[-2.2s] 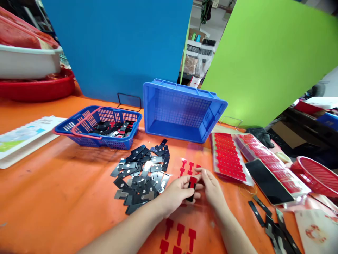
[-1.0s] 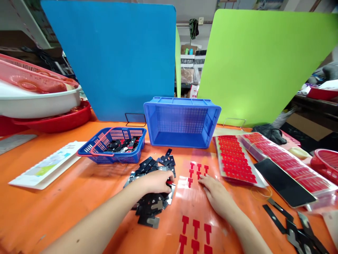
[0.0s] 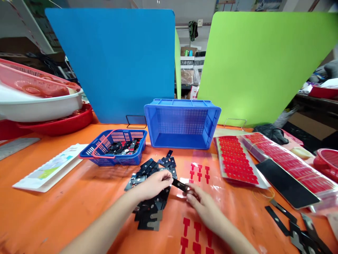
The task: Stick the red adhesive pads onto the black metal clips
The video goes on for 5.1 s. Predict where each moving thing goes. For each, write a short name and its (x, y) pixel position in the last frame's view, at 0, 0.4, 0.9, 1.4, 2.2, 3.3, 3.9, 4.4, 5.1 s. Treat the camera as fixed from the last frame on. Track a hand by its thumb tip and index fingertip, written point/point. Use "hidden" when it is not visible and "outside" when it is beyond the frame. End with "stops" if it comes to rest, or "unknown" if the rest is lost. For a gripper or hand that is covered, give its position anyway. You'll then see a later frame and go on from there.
clear backing sheet with red pads: (199, 210) (199, 210) (196, 221) (196, 224) (197, 218) stops
black metal clip with red pad: hidden hidden hidden hidden (177, 182) (184, 190) stops
black metal clip: (181, 186) (186, 200) (179, 178) (181, 179) (183, 179) (194, 191) stops
red T-shaped adhesive pad: hidden hidden hidden (192, 199) (199, 185) (199, 189) stops
left hand: (173, 180)/(171, 184) (189, 203)/(189, 207) (182, 175)/(184, 175) (182, 176)/(185, 177) (185, 178)/(188, 180) (197, 196)/(195, 194) stops
right hand: (192, 193)/(187, 185) (196, 190)/(190, 185) (194, 197)/(191, 195) (193, 197)/(191, 193) (199, 189)/(199, 186) stops

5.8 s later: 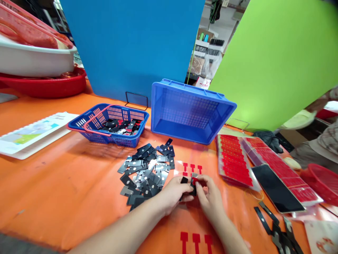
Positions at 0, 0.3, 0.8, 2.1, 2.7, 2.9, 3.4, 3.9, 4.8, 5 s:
black metal clip with red pad: (184, 181) (184, 181) (186, 184) (187, 186) (172, 181) hidden hidden hidden hidden hidden
black metal clip: (193, 185) (193, 184) (194, 187) (196, 189) (174, 178) (161, 151) (164, 154) (169, 161) hidden hidden
black metal clip: hidden hidden hidden hidden hidden hidden hidden (174, 164) (187, 165) (184, 162)
red T-shaped adhesive pad: (195, 181) (194, 181) (196, 182) (197, 185) (170, 159) (161, 149) (164, 153) (169, 160) hidden hidden
left hand: (196, 189)/(194, 187) (196, 185)/(195, 185) (199, 187)/(196, 191) (199, 190)/(197, 193) (181, 167)/(181, 167) (168, 156)/(167, 152) (166, 154)/(163, 156) (171, 159)/(172, 158) (189, 163)/(189, 172) (187, 161)/(187, 168)
right hand: (198, 185)/(196, 180) (198, 185)/(195, 182) (200, 180)/(199, 181) (199, 178)/(196, 183) (207, 176)/(204, 175) (206, 178)/(202, 176) (196, 181)/(195, 177) (197, 181)/(195, 180) (197, 179)/(195, 181) (198, 180)/(195, 183)

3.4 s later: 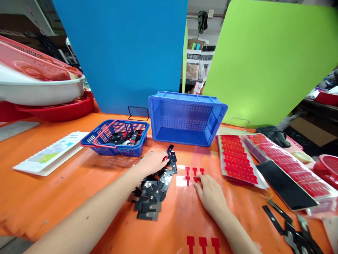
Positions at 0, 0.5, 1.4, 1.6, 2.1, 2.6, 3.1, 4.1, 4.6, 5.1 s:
black metal clip: (165, 159) (171, 166) hidden hidden hidden (187, 179) (189, 190) stops
black metal clip: hidden (175, 168) (188, 168) (185, 166) (204, 184) (195, 179) (199, 182) stops
red T-shaped adhesive pad: (165, 159) (171, 165) hidden hidden hidden hidden hidden hidden hidden hidden
red T-shaped adhesive pad: (195, 180) (195, 180) (196, 184) (195, 182) (212, 159) (201, 181) stops
left hand: (167, 159)/(165, 161) (172, 164)/(173, 163) (189, 166)/(190, 174) (187, 165)/(188, 171) (203, 183)/(204, 190) (199, 184)/(196, 173) (201, 185)/(201, 180) (202, 187)/(202, 182) stops
right hand: (198, 183)/(198, 180) (199, 183)/(198, 183) (199, 181)/(198, 184) (199, 182)/(197, 186) (208, 177)/(217, 163) (206, 182)/(204, 180) (207, 181)/(210, 178) (205, 182)/(205, 179) stops

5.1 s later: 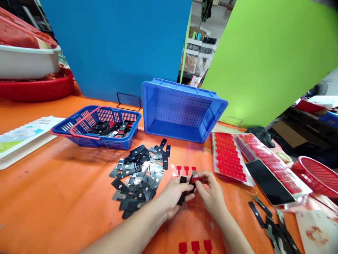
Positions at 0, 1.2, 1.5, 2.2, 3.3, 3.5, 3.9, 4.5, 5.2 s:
black metal clip: (182, 190) (182, 187) (184, 183) (185, 183) (185, 182) (169, 163) hidden hidden hidden
black metal clip: (193, 181) (192, 182) (193, 183) (194, 185) (194, 182) (178, 160) hidden hidden hidden
red T-shaped adhesive pad: (195, 180) (194, 180) (194, 180) (195, 179) (195, 177) (179, 155) hidden hidden hidden
left hand: (195, 186)/(194, 181) (195, 182)/(196, 180) (197, 183)/(197, 183) (198, 184)/(198, 183) (196, 183)/(198, 182) (178, 162)/(178, 158) (141, 128)/(143, 122) (158, 150)/(157, 153) (185, 172)/(186, 174)
right hand: (198, 181)/(198, 179) (197, 182)/(196, 179) (198, 181)/(198, 180) (200, 177)/(199, 178) (206, 169)/(197, 172) (198, 174)/(193, 175) (190, 183)/(184, 182) (202, 177)/(198, 176) (199, 182)/(197, 182)

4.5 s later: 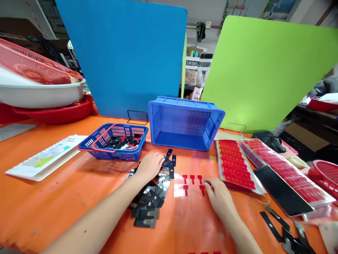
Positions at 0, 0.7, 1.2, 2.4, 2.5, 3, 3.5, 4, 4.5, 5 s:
clear backing sheet with red pads: (198, 222) (196, 223) (196, 224) (191, 221) stops
black metal clip: hidden (191, 186) (191, 187) (196, 190) stops
red T-shaped adhesive pad: (202, 190) (195, 186) (190, 183) (185, 179) stops
left hand: (165, 159)/(164, 162) (190, 179)/(192, 182) (191, 181)/(194, 182) (196, 193)/(198, 180) (196, 193)/(198, 180) (195, 192)/(198, 181) (196, 191)/(198, 180) (196, 193)/(198, 180) (195, 193)/(198, 180) (199, 189)/(198, 183)
right hand: (207, 185)/(204, 184) (206, 190)/(204, 190) (205, 190)/(203, 190) (201, 187)/(201, 184) (201, 187)/(201, 184) (200, 187)/(200, 184) (200, 187)/(200, 184) stops

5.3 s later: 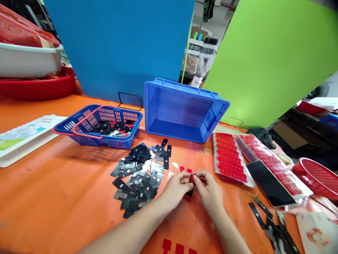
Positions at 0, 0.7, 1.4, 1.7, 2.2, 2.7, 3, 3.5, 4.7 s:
black metal clip: (191, 186) (191, 185) (168, 161) (164, 160) (170, 164) (176, 168) (173, 169) stops
black metal clip: hidden hidden hidden hidden (176, 152) (184, 176) (180, 174) stops
red T-shaped adhesive pad: (192, 179) (192, 179) (171, 165) (163, 160) hidden hidden hidden hidden hidden
left hand: (196, 185)/(195, 177) (195, 185)/(194, 177) (180, 163)/(178, 160) (170, 162)/(162, 162) (178, 159)/(175, 161) (184, 173)/(183, 170) (182, 174)/(182, 170) (181, 169)/(182, 174) (181, 169)/(181, 175)
right hand: (197, 177)/(196, 177) (195, 177)/(196, 175) (198, 177)/(193, 175) (196, 180)/(194, 177) (195, 177)/(194, 172) (190, 177)/(191, 174) (189, 177)/(190, 173) (189, 177)/(189, 173) (190, 177)/(188, 178)

